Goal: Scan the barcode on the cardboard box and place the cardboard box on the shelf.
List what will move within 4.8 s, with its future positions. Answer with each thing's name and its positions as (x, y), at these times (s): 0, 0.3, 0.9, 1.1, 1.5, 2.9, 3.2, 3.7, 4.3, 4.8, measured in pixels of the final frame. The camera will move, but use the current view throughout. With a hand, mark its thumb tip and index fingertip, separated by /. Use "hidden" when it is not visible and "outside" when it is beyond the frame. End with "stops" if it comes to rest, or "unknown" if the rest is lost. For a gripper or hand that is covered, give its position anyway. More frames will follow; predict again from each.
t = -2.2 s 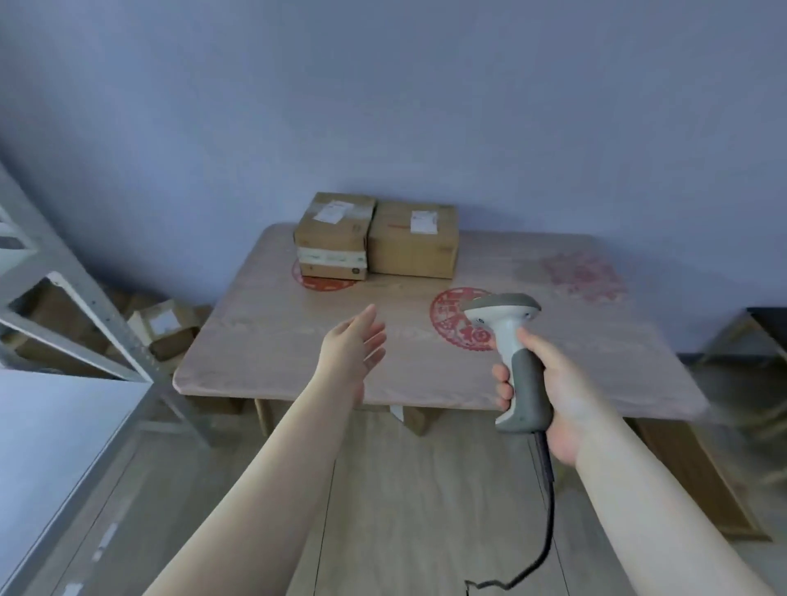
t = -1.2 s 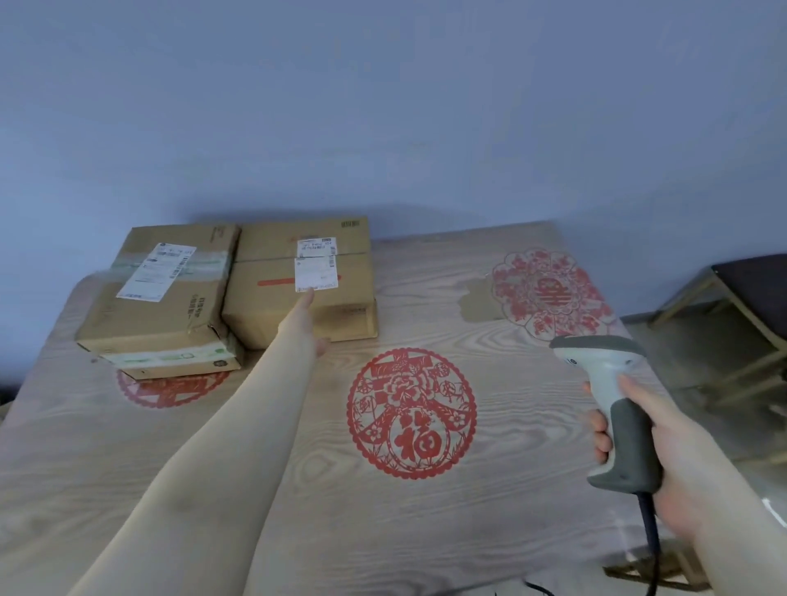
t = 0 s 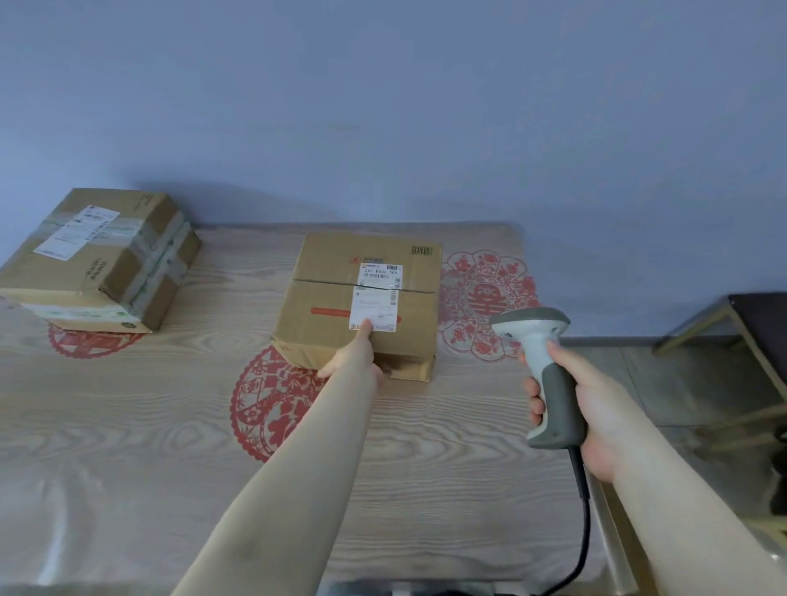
gray and white barcode scanner: (545, 365) (577, 378) (601, 384) (622, 398) (654, 417) (679, 399) (688, 403) (709, 415) (589, 454) outside
cardboard box with red stripe: (362, 302) (363, 304) (461, 379) (469, 382) (494, 404) (495, 332) (499, 337) (483, 336) (348, 426) outside
left hand: (372, 311)/(346, 346) (327, 307)/(253, 313) (416, 404)/(356, 396) (430, 419)/(384, 408) (457, 466)/(430, 438) (491, 412)/(438, 381) (503, 424)/(436, 386) (471, 423)/(430, 397) (344, 568)/(304, 551) outside
right hand: (541, 339)/(521, 353) (576, 350)/(544, 366) (598, 355)/(566, 370) (618, 369)/(583, 386) (648, 392)/(610, 411) (693, 384)/(626, 393) (703, 393)/(635, 396) (721, 395)/(654, 399) (585, 433)/(550, 451) outside

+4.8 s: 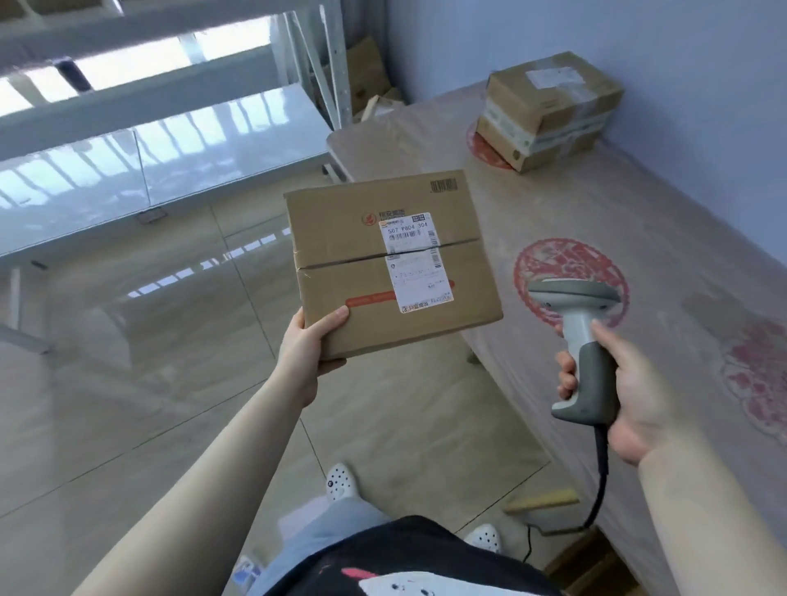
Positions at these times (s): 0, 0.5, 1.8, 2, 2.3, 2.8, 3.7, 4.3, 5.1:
gray and white barcode scanner: (582, 342) (342, 244) outside outside outside outside outside outside outside
cardboard box with red stripe: (392, 262) (169, 247) outside outside outside outside outside outside outside
left hand: (347, 310)/(334, 305) (132, 296)/(130, 303) outside outside outside outside outside outside outside
right hand: (589, 316)/(554, 327) (335, 225)/(331, 248) outside outside outside outside outside outside outside

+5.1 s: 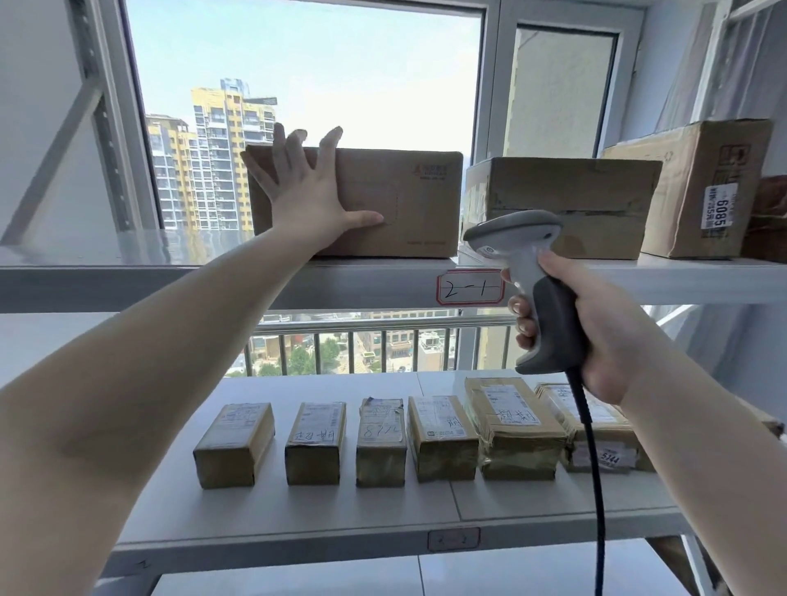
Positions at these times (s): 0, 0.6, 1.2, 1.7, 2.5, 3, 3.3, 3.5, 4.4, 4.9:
gray and white barcode scanner: (536, 280) (540, 285) (587, 520) outside hidden hidden hidden hidden hidden hidden
cardboard box with red stripe: (357, 203) (357, 203) (362, 220) hidden hidden hidden hidden hidden hidden hidden
left hand: (385, 214)/(334, 128) (385, 192)/(333, 134) (417, 451)/(426, 452) outside unknown
right hand: (529, 250)/(500, 275) (538, 255)/(504, 278) (585, 485)/(555, 516) outside unknown

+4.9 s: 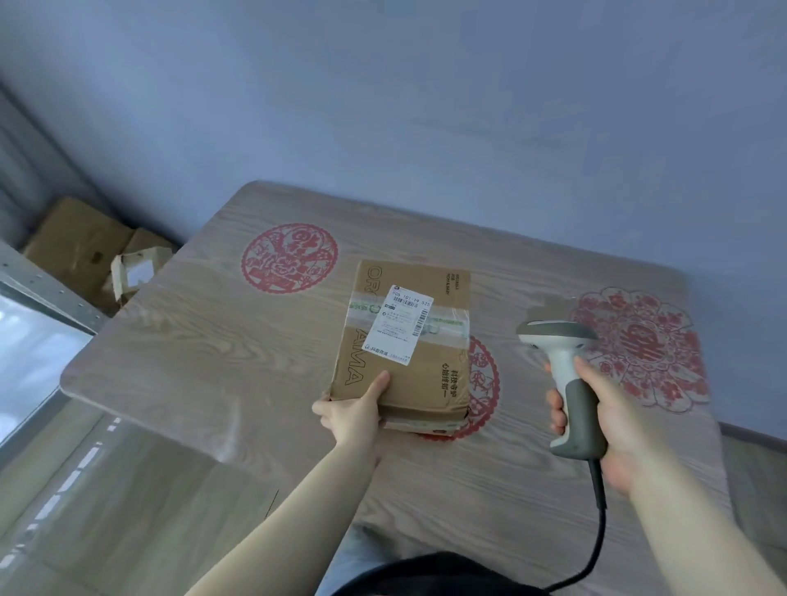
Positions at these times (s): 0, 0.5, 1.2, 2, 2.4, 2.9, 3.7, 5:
gray and white barcode scanner: (569, 380) (580, 395) (570, 407) (513, 395) (510, 401) (510, 397) (412, 434) outside
cardboard box with white and green tape: (403, 344) (399, 352) (404, 354) (419, 338) (417, 341) (416, 340) (287, 384) hidden
left hand: (387, 374)/(339, 391) (382, 384)/(335, 398) (395, 397)/(376, 396) (431, 409)/(390, 380) (430, 411)/(380, 383) (432, 409)/(379, 381) (279, 486)/(234, 463) unknown
right hand: (569, 355)/(540, 366) (578, 370)/(547, 384) (567, 382)/(536, 395) (518, 374)/(479, 384) (513, 381)/(476, 392) (514, 379)/(479, 391) (410, 406)/(396, 447) unknown

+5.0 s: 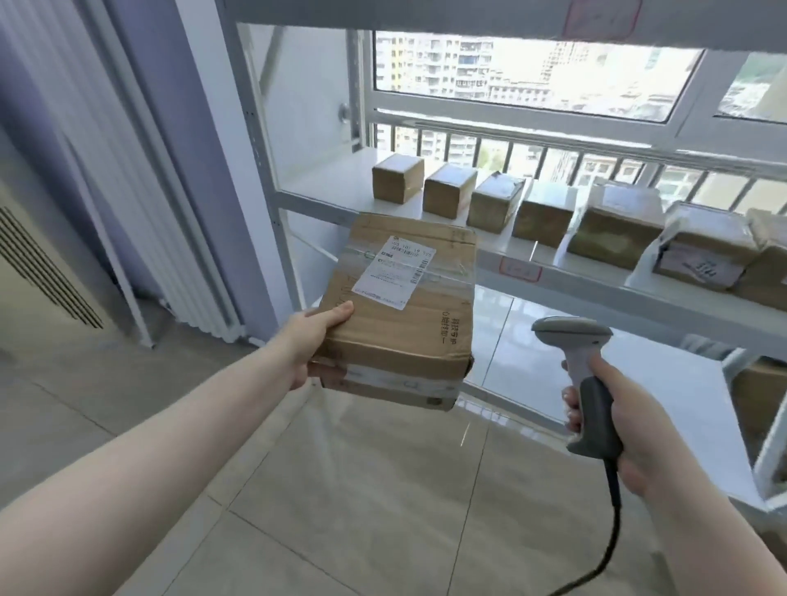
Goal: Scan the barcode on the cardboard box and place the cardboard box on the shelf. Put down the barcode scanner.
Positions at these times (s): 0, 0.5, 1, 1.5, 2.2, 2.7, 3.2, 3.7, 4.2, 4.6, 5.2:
gray and white barcode scanner: (585, 376) (474, 238) (381, 100) outside (425, 2) outside (422, 6) (423, 19) (383, 126) (379, 219) (475, 456)
cardboard box with white and green tape: (398, 305) (321, 165) outside outside outside outside outside outside outside outside hidden
left hand: (359, 306)/(341, 317) (281, 173)/(282, 190) outside outside outside outside outside outside (381, 102)/(398, 141) (380, 199)/(384, 229) (500, 451)/(499, 460)
right hand: (588, 352)/(558, 368) (471, 213)/(457, 237) (376, 71)/(365, 99) outside/(387, 12) outside/(413, 10) outside/(413, 3) outside/(412, 10) outside/(413, 17) (380, 100)/(375, 127) (385, 196)/(380, 218) (427, 458)/(441, 465)

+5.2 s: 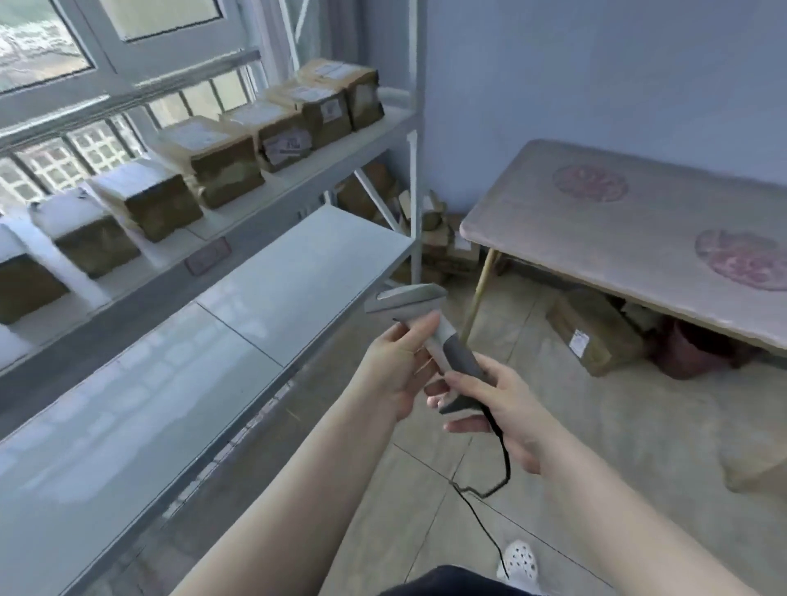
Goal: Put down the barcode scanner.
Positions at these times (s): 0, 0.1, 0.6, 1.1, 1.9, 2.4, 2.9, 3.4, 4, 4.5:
gray and white barcode scanner: (440, 338) (511, 329) (771, 332) outside outside outside outside outside outside outside
left hand: (439, 317)/(442, 322) (510, 309)/(509, 316) (771, 310)/(748, 323) outside outside outside outside outside outside outside
right hand: (443, 375)/(436, 374) (520, 360)/(508, 360) outside outside outside outside outside outside outside outside

